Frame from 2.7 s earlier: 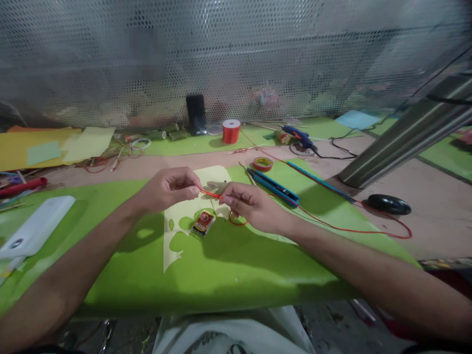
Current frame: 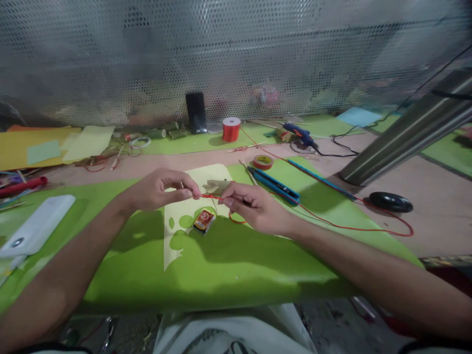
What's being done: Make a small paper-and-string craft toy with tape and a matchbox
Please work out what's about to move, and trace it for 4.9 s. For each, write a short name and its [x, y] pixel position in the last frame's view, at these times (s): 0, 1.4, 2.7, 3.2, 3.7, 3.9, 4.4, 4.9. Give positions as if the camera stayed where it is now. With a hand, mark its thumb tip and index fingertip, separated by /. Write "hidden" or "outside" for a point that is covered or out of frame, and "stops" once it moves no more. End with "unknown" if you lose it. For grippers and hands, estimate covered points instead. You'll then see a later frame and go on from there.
red string: [210, 196] [211, 193] [216, 209] [217, 212] [217, 209] [217, 210] [216, 214] [216, 208]
left hand: [195, 196]/[197, 200] [193, 195]/[191, 192] [213, 208]/[212, 208] [213, 225]/[206, 221] [213, 227]/[208, 218] [212, 226]/[207, 217] [209, 227]/[206, 222] [214, 214]/[208, 211]
right hand: [222, 201]/[222, 207] [224, 195]/[219, 202] [233, 214]/[242, 225] [226, 206]/[237, 220] [226, 209]/[235, 223] [225, 211]/[234, 224] [223, 210]/[233, 224] [228, 208]/[234, 223]

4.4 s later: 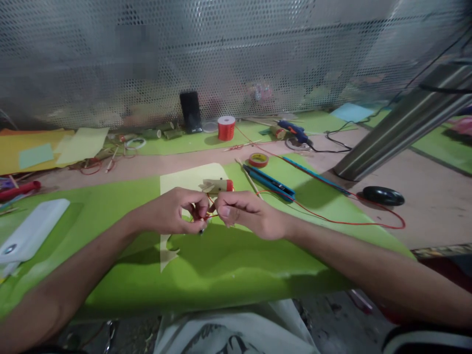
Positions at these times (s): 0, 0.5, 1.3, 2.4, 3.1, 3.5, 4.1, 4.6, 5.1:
red string: [212, 213] [212, 208] [195, 190] [228, 203] [225, 193] [228, 164] [214, 171] [211, 174] [208, 184]
small toy with red tape band: [219, 186] [219, 186] [219, 186] [210, 197] [198, 184] [151, 149] [146, 150] [149, 157] [151, 164]
left hand: [205, 226]/[202, 222] [210, 214]/[204, 211] [171, 173]/[167, 174] [212, 211]/[212, 183] [200, 196]/[199, 167] [161, 160]/[144, 134] [156, 159]/[140, 134] unknown
right hand: [217, 210]/[229, 223] [222, 208]/[229, 222] [229, 184]/[218, 180] [210, 207]/[208, 190] [219, 189]/[222, 198] [253, 171]/[261, 186] [233, 179]/[226, 172] [233, 182]/[237, 190] [227, 181]/[235, 192]

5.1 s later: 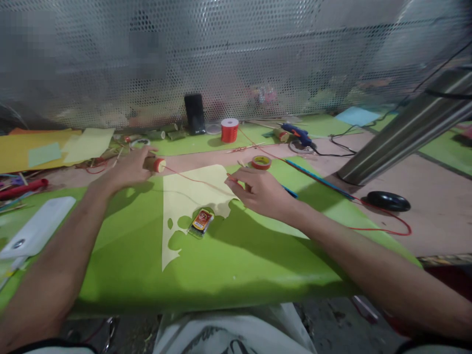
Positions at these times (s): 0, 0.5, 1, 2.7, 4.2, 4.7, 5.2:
red string: [210, 185] [214, 191] [227, 197] [170, 237] [195, 215] [179, 205] [137, 219]
small toy with red tape band: [155, 164] [170, 179] hidden [169, 182] stops
left hand: [157, 172]/[157, 153] [169, 187]/[176, 171] [198, 198]/[205, 176] unknown
right hand: [229, 183]/[237, 194] [228, 197]/[225, 211] [237, 187]/[231, 205] [245, 208]/[253, 216] [276, 209]/[280, 216] [266, 206]/[274, 216] [238, 212]/[238, 218]

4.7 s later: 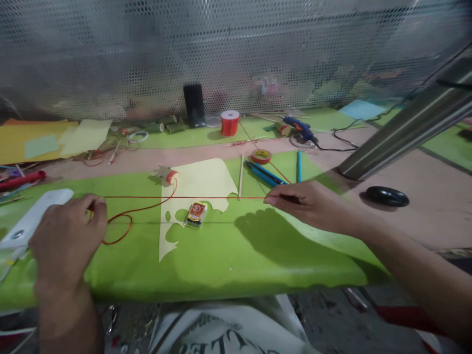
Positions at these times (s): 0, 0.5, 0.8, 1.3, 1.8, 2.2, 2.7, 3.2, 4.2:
red string: [177, 198] [135, 211] [132, 212] [131, 213] [187, 211] [188, 213] [188, 212] [179, 216] [130, 213]
matchbox: [195, 214] [195, 214] [198, 212] [208, 213] stops
left hand: [99, 199]/[98, 209] [170, 217]/[177, 203] [195, 225]/[198, 207] [199, 216]/[205, 208] [171, 212]/[174, 214] [176, 214]/[181, 214] [171, 215]/[177, 216] [153, 218]/[156, 226] [197, 206]/[199, 201]
right hand: [264, 200]/[271, 210] [236, 205]/[236, 212] [234, 202]/[233, 197] [238, 193]/[237, 198] [235, 199]/[234, 206] [242, 198]/[244, 206] [243, 198]/[247, 205] [245, 194]/[247, 201] [240, 197]/[242, 204]

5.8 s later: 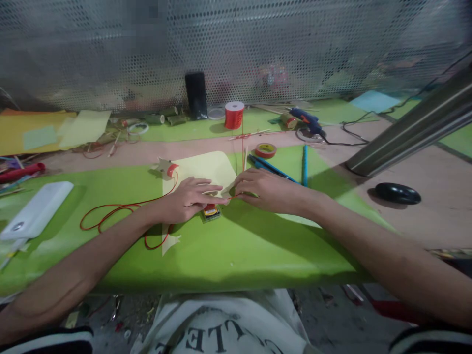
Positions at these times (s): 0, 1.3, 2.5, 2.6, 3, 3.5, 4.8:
blue utility knife: [271, 169] [269, 168] [227, 217] [227, 218] [225, 218] [233, 221] [268, 167]
left hand: [207, 202]/[226, 202] [207, 209]/[221, 206] [207, 210]/[218, 202] [207, 210]/[218, 203] [206, 210]/[216, 203] [207, 211]/[218, 203] [207, 196]/[204, 197]
right hand: [238, 195]/[234, 200] [257, 173]/[257, 167] [254, 233]/[217, 203] [254, 235]/[217, 203] [265, 247]/[220, 212] [263, 242]/[227, 208] [264, 168]/[265, 160]

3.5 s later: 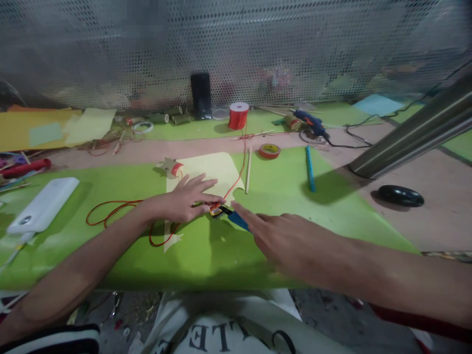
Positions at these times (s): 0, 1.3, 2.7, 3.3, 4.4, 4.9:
red string: [128, 204] [135, 203] [236, 207] [200, 212] [143, 188] [143, 184]
blue utility knife: [237, 219] [273, 168] [278, 180] stops
left hand: [211, 209]/[222, 202] [212, 194]/[209, 195] [224, 214]/[225, 220] [178, 184]/[173, 185] [221, 179]/[220, 198] [220, 180]/[221, 199]
right hand: [267, 241]/[232, 207] [269, 169]/[269, 161] [442, 22]/[438, 19] [268, 132]/[272, 120] [267, 109]/[279, 109] [263, 110]/[275, 106]

